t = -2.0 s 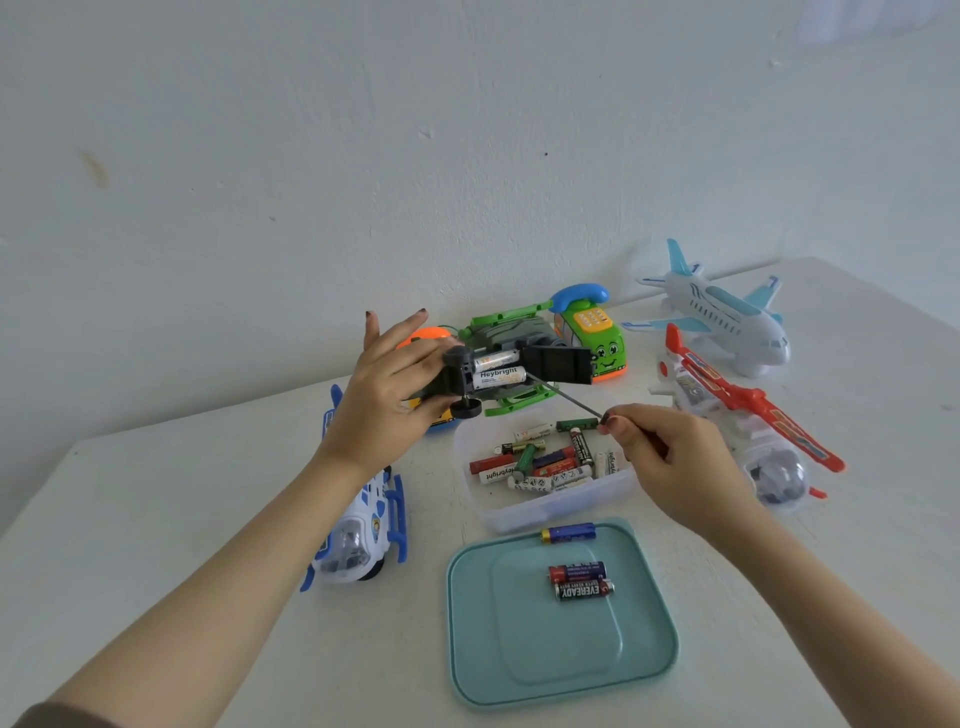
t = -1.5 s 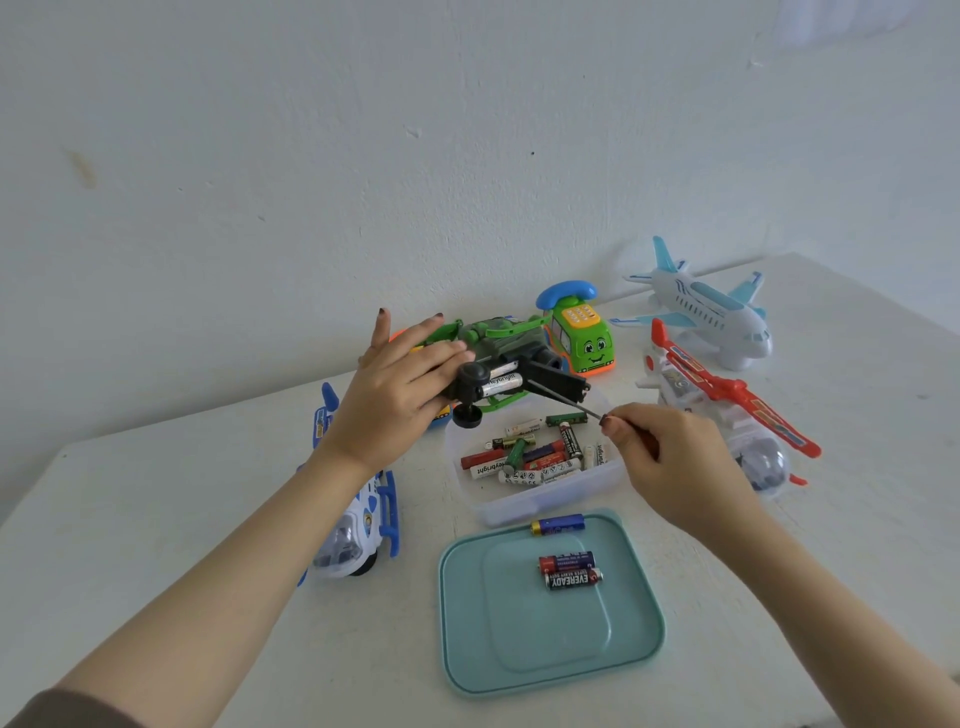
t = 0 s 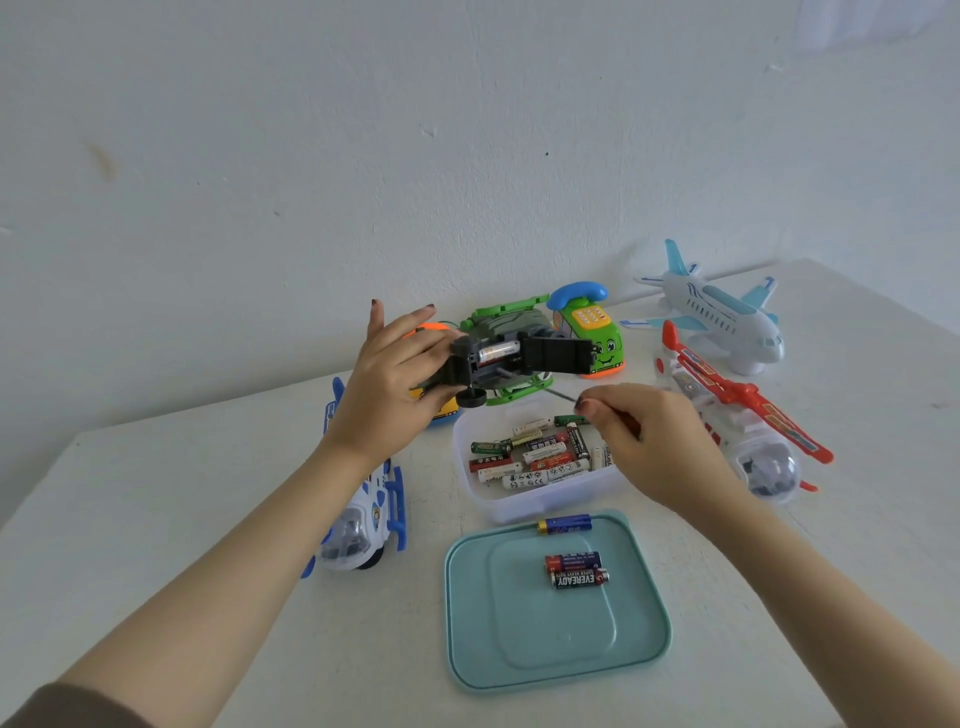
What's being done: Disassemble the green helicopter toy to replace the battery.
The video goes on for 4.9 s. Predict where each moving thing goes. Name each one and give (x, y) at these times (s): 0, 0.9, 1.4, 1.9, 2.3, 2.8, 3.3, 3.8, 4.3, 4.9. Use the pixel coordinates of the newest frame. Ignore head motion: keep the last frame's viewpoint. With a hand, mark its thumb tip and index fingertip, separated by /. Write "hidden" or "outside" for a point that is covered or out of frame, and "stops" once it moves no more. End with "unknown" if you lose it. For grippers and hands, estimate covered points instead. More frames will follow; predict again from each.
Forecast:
green toy helicopter: (495, 350) (493, 344) (504, 342) (503, 344) (511, 346) (511, 349) (505, 344) (498, 327) (503, 328) (509, 350)
red-handled screwdriver: (591, 407) (603, 410) (595, 387) (580, 397) (581, 386) (586, 395) (567, 405) (538, 394) (517, 388) (540, 424)
silver-white battery: (499, 351) (511, 374) hidden hidden hidden hidden hidden hidden hidden hidden
red-orange battery: hidden (493, 347) (506, 345) (501, 349) (509, 350) (511, 355) (508, 347) (495, 333) (500, 334) (512, 365)
left hand: (461, 371)/(456, 340) (456, 361)/(456, 335) (469, 359)/(467, 328) (467, 362)/(461, 330) (475, 358)/(470, 329) (475, 362)/(473, 335) (471, 358)/(468, 328) (458, 354)/(453, 317) (463, 353)/(458, 320) (467, 364)/(471, 334)
right hand: (585, 398)/(575, 411) (599, 405)/(599, 429) (591, 380)/(605, 424) (578, 387)/(579, 425) (576, 376)/(587, 417) (583, 387)/(587, 425) (563, 395)/(582, 441) (538, 385)/(561, 439) (513, 380)/(521, 406) (550, 423)/(563, 464)

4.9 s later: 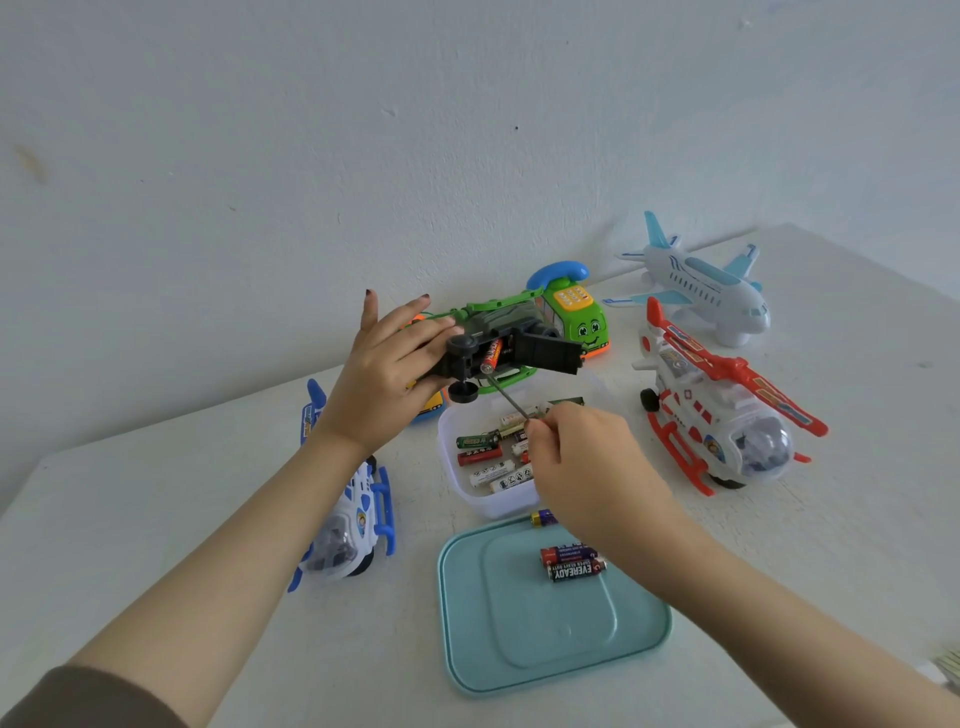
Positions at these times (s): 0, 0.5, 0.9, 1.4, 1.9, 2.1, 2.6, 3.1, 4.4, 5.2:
green toy helicopter: (489, 339) (487, 334) (422, 298) (319, 531) (336, 699) (345, 704) (348, 688) (349, 693) (321, 689) (330, 691)
red-handled screwdriver: (525, 417) (557, 390) (517, 486) (466, 584) (519, 626) stops
black Eveready battery: (576, 569) (576, 569) (576, 569) (570, 571) (565, 573) (570, 582) (455, 529) (242, 660) hidden hidden
left hand: (447, 357)/(449, 325) (449, 344)/(446, 318) (398, 332)/(381, 304) (255, 590)/(250, 522) outside/(287, 684) outside/(294, 705) outside/(297, 699) outside/(302, 676) outside/(311, 654) outside/(323, 653)
right hand: (536, 414)/(552, 456) (553, 379)/(567, 416) (504, 483)/(528, 504) (464, 569)/(490, 558) (548, 575)/(539, 567) (545, 586)/(543, 567) (452, 529)/(443, 526) (255, 653)/(228, 626) (321, 684)/(355, 676) (318, 670)/(335, 676)

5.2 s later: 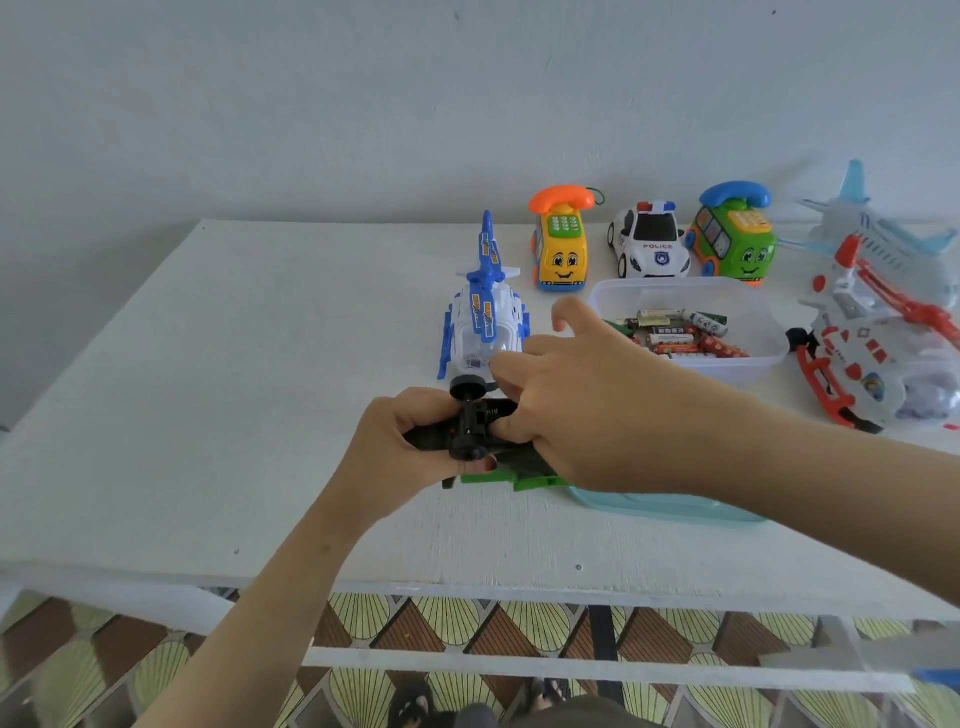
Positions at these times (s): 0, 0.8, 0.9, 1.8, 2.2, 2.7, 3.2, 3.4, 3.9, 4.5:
green toy helicopter: (498, 444) (535, 419) (532, 419) (528, 437) (521, 441) (504, 430) (549, 418) (548, 418) (544, 426) (532, 433)
dark blue battery with red end: (691, 440) (691, 440) (691, 440) (528, 395) (515, 406) (519, 416) (533, 409) (532, 411) (527, 417) (526, 416)
blue battery with yellow end: (676, 400) (676, 400) (676, 400) hidden hidden hidden (689, 398) (677, 399) (670, 306) (550, 386)
left hand: (491, 463)/(486, 421) (491, 444)/(497, 401) (483, 442)/(495, 401) (495, 453)/(496, 405) (495, 449)/(496, 412) (506, 459)/(498, 415) (512, 459)/(514, 406) (504, 452)/(512, 403) (495, 458)/(495, 412) (494, 458)/(498, 404)
right hand: (519, 413)/(508, 434) (677, 416)/(664, 413) (682, 418)/(668, 407) (504, 378)/(501, 364) (512, 386)/(497, 399) (544, 409)/(582, 430) (677, 380)/(664, 384) (670, 407)/(664, 391) (679, 271)/(683, 275) (574, 348)/(596, 373)

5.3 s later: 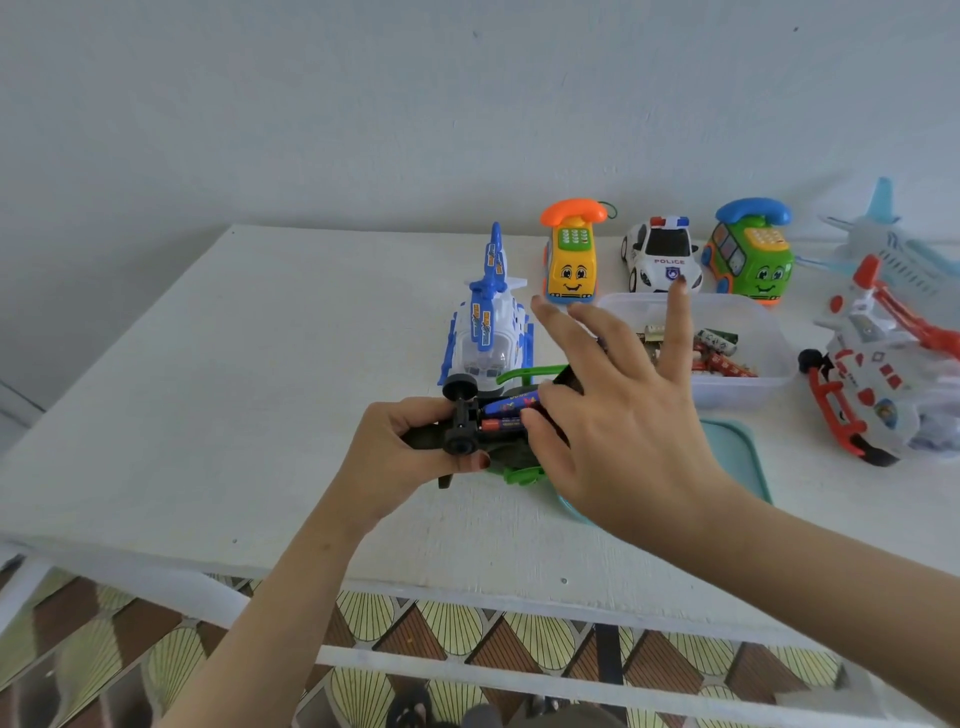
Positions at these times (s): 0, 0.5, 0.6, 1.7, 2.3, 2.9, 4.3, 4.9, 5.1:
green toy helicopter: (504, 438) (504, 434) (503, 432) (521, 423) (535, 419) (538, 411) (540, 420) stops
red-handled screwdriver: (648, 482) (648, 482) (648, 482) (648, 482) (648, 482) (644, 449) (487, 289) (462, 292) (448, 294)
left hand: (485, 462)/(490, 413) (485, 458)/(491, 412) (487, 459)/(494, 408) (491, 450)/(504, 402) (485, 449)/(495, 403) (499, 447)/(498, 400) (483, 455)/(488, 402) stops
right hand: (539, 400)/(570, 422) (532, 422)/(557, 446) (530, 425)/(559, 445) (524, 403)/(519, 357) (609, 329)/(578, 327) (616, 440)/(676, 479) (501, 264)/(473, 225) (473, 269)/(440, 229) (467, 269)/(411, 226)

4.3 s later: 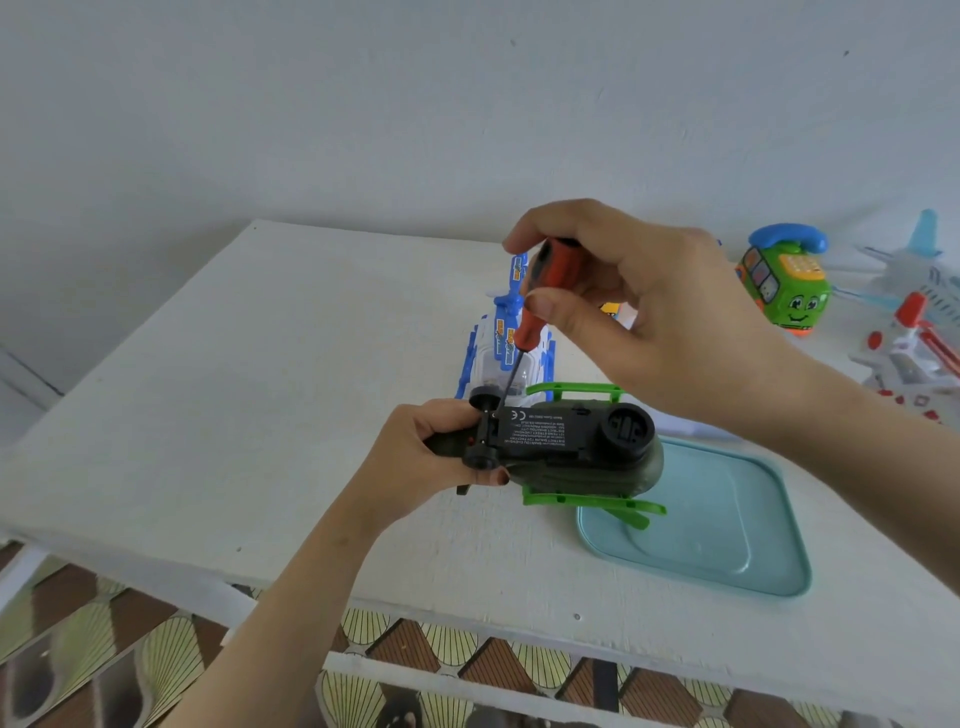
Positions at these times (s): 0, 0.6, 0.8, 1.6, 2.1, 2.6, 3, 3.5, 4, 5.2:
red-handled screwdriver: (533, 323) (506, 325) (491, 327) (478, 324) (477, 334) (475, 338) (476, 331) (483, 331) (501, 328) (498, 319)
left hand: (500, 479)/(508, 424) (503, 474)/(512, 419) (501, 481)/(514, 421) (500, 483)/(513, 420) (503, 483)/(511, 416) (505, 473)/(489, 364) (506, 472)/(495, 380) stops
right hand: (539, 289)/(512, 247) (509, 293)/(477, 248) (503, 292)/(447, 244) (483, 247)/(424, 200) (481, 267)/(426, 213) (470, 278)/(445, 207) (467, 270)/(437, 215) (459, 263)/(437, 217) (485, 267)/(455, 208) (511, 235)/(456, 223)

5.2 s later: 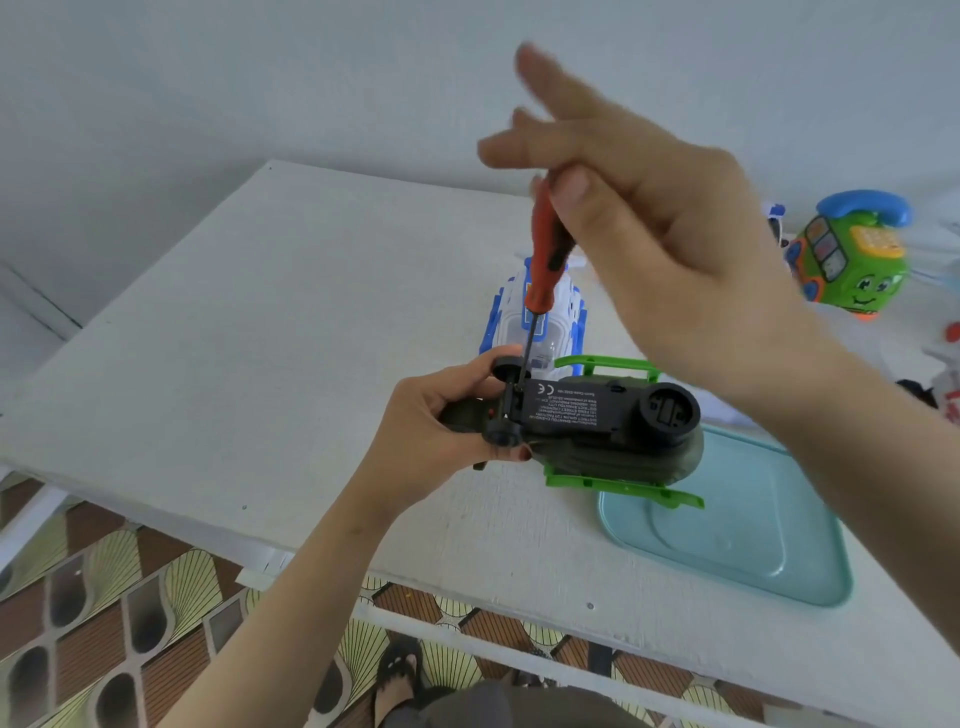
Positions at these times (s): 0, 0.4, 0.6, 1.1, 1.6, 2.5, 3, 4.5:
red-handled screwdriver: (542, 285) (549, 281) (535, 289) (555, 295) (552, 297) (537, 287) (537, 285) (564, 283)
right hand: (561, 181)/(493, 163) (555, 162)/(515, 143) (529, 215)/(490, 140) (507, 215)/(509, 108) (494, 220)/(507, 190) (499, 207)/(502, 175) (523, 184)/(490, 176) (521, 211)/(589, 212)

